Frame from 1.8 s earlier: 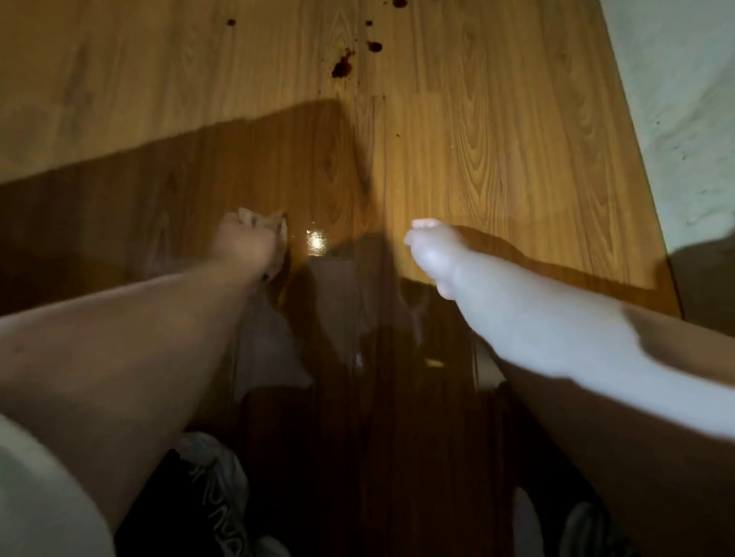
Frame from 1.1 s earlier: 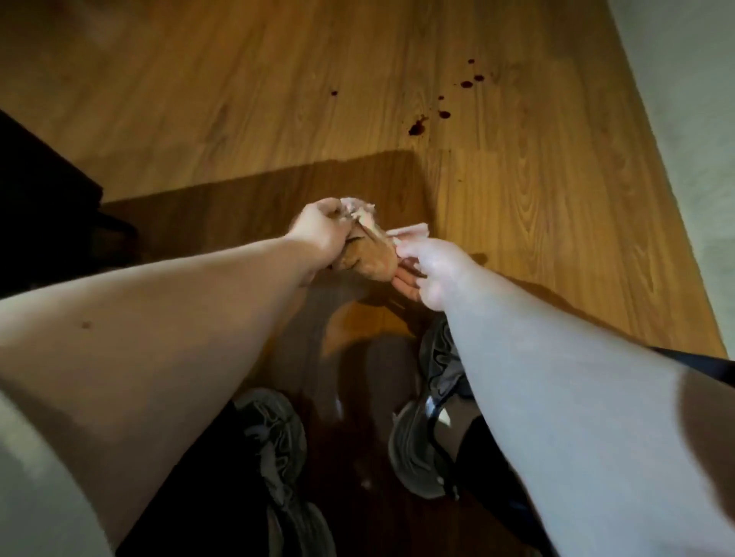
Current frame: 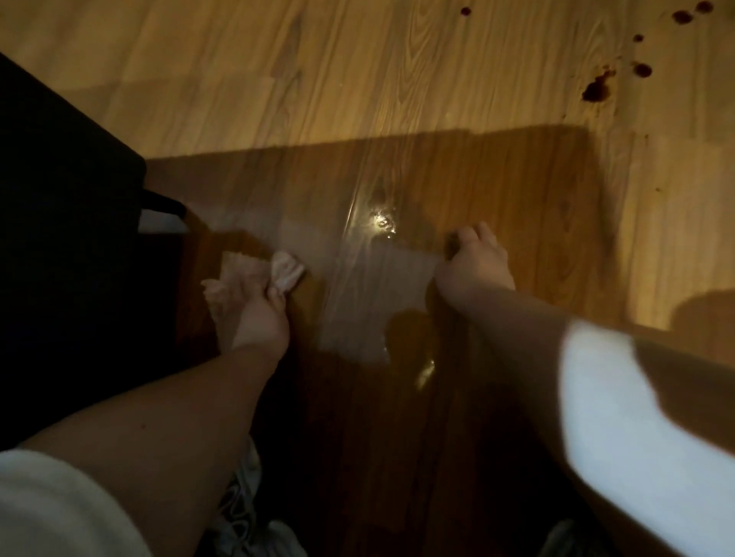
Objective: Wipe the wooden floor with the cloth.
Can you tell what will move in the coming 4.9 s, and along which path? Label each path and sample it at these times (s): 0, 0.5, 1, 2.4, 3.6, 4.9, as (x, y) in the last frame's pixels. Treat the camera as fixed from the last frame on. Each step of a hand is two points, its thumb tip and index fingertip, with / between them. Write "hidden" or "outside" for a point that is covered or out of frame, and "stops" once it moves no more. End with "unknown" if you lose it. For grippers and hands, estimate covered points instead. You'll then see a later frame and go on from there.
pink and white striped cloth: (249, 285) (256, 276) (328, 268) (220, 183) (322, 114) (545, 139)
left hand: (274, 288)/(262, 281) (268, 297)/(248, 271) (341, 288)/(344, 259) (250, 194)/(224, 175) (336, 137)/(340, 133) (358, 215)/(341, 156)
right hand: (448, 258)/(456, 229) (417, 238)/(417, 194) (423, 186)/(424, 145) (414, 178)/(421, 148) (421, 164)/(436, 135) (511, 164)/(527, 121)

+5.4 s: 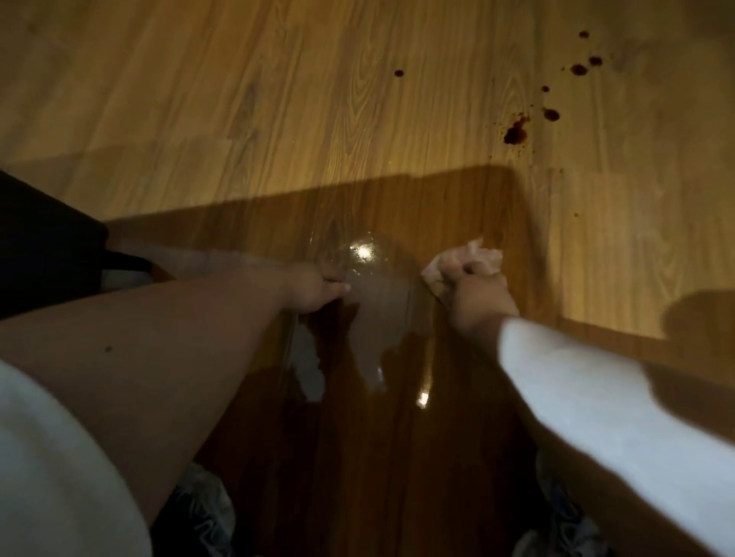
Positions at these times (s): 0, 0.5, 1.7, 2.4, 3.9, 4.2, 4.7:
pink and white striped cloth: (463, 265) (511, 362) (598, 204) (630, 140) (485, 126) (601, 110) (578, 102)
left hand: (346, 284)/(344, 277) (437, 309)/(426, 319) (439, 225)/(430, 179) (427, 201)/(416, 138) (419, 187)/(404, 125) stops
right hand: (451, 292)/(445, 254) (499, 398)/(489, 353) (570, 219)/(563, 191) (601, 154)/(611, 132) (470, 148)/(445, 135) (584, 125)/(575, 104) (557, 119)/(551, 94)

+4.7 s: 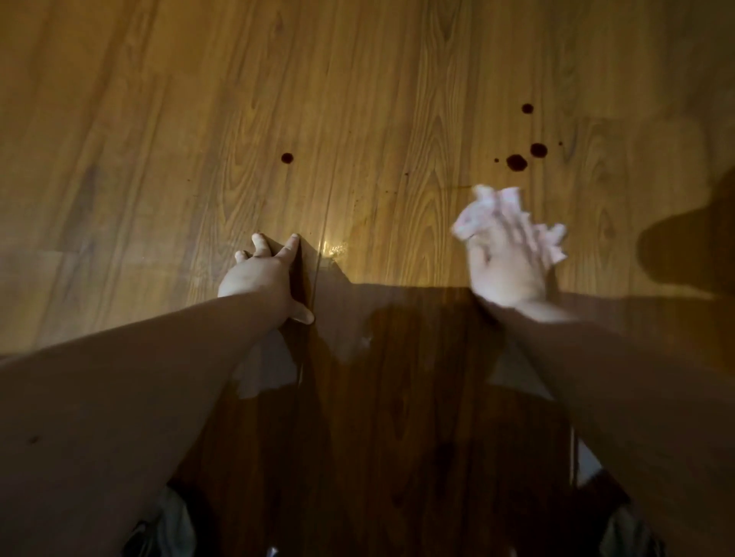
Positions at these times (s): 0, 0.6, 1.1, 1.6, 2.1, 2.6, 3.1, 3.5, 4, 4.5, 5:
pink and white striped cloth: (505, 224) (487, 188) (427, 163) (449, 180) (503, 270) (510, 354) (528, 358) (608, 320) outside outside (632, 266)
left hand: (306, 323)/(294, 231) (306, 324)/(269, 235) (308, 323)/(272, 234) (310, 321)/(273, 233) (321, 320)/(314, 270) (397, 417)/(390, 372) (392, 373)/(395, 292) (442, 344)/(437, 254) (466, 356)/(450, 254) (477, 343)/(466, 241) (483, 280)/(464, 191)
right hand: (480, 245)/(475, 206) (461, 200)/(461, 173) (404, 173)/(398, 146) (422, 190)/(421, 162) (488, 297)/(474, 251) (469, 384)/(475, 333) (507, 383)/(503, 331) (550, 344)/(573, 292) (718, 364)/outside outside (608, 294)/(605, 255)

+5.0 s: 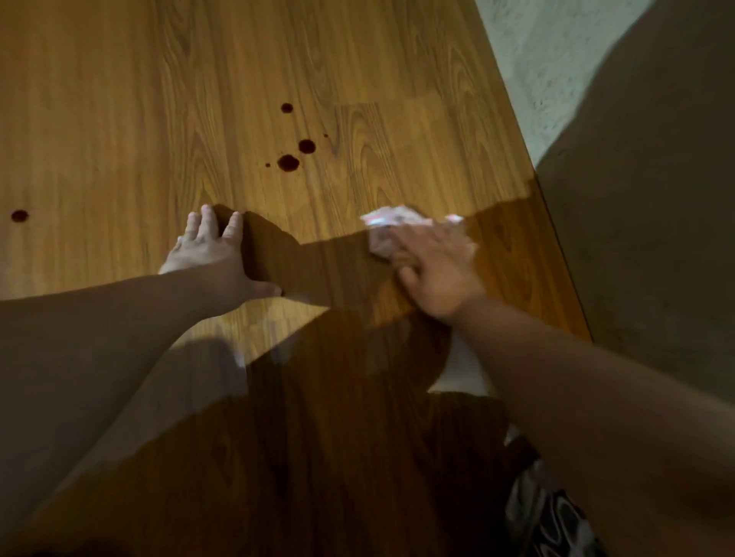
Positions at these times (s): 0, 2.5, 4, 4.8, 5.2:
pink and white striped cloth: (411, 235) (350, 124) hidden hidden (405, 295)
left hand: (279, 289)/(235, 206) (244, 245)/(175, 177) unknown
right hand: (400, 267)/(390, 231) (328, 133)/(328, 114) unknown

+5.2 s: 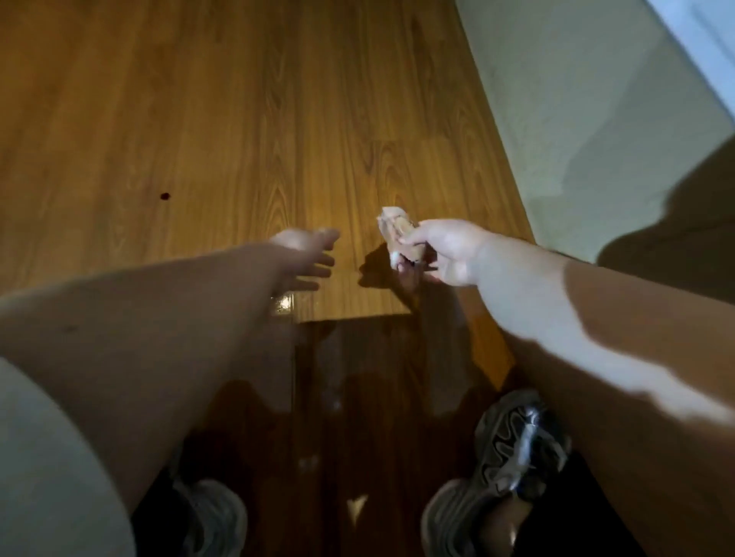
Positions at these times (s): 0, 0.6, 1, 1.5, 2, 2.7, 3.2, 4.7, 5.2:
pink and white striped cloth: (400, 238) (390, 254) (402, 230) (488, 226) (504, 200) (488, 178) (481, 134) (332, 121) (366, 106)
left hand: (341, 233)/(337, 253) (383, 212)/(365, 229) (381, 169)/(401, 193) (323, 217)/(317, 193) (317, 225)/(314, 182) (316, 188)/(306, 147) (320, 184)/(301, 136) (313, 179)/(297, 133) (313, 175)/(297, 129)
right hand: (396, 243)/(392, 241) (415, 235)/(414, 227) (394, 221)/(393, 208) (465, 232)/(492, 207) (483, 212)/(501, 186) (462, 183)/(478, 163) (468, 137)/(479, 129) (334, 130)/(322, 122) (358, 126)/(354, 109)

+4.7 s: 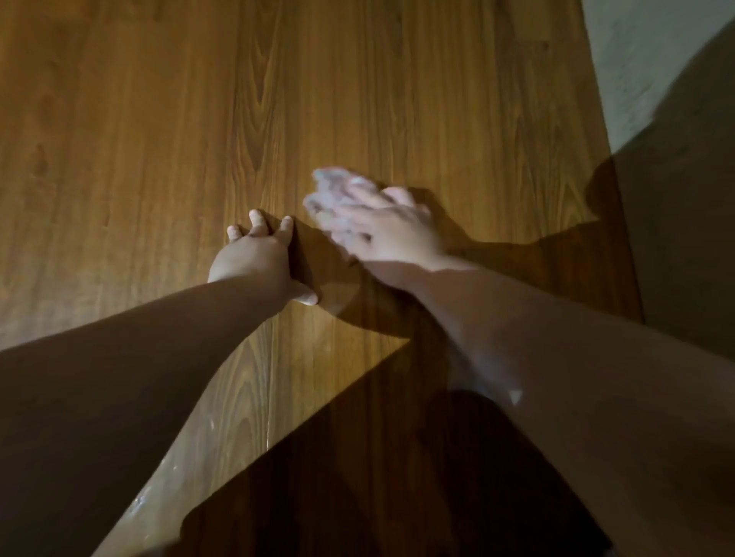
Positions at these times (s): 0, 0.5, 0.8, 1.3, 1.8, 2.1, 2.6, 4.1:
pink and white striped cloth: (347, 207) (408, 180) (592, 205) (298, 261) (269, 216) (269, 226) (104, 298) outside
left hand: (310, 303)/(287, 212) (310, 300)/(287, 209) (306, 296)/(280, 228) (258, 296)/(235, 233) (300, 263)/(297, 221) (318, 263)/(302, 240) (164, 322)/(145, 295) outside/(76, 530)
right hand: (349, 232)/(329, 207) (391, 221)/(387, 181) (631, 216)/(627, 197) (381, 220)/(370, 195) (417, 234)/(420, 188) (432, 227)/(434, 191) (432, 280)/(434, 241) outside/(267, 497)

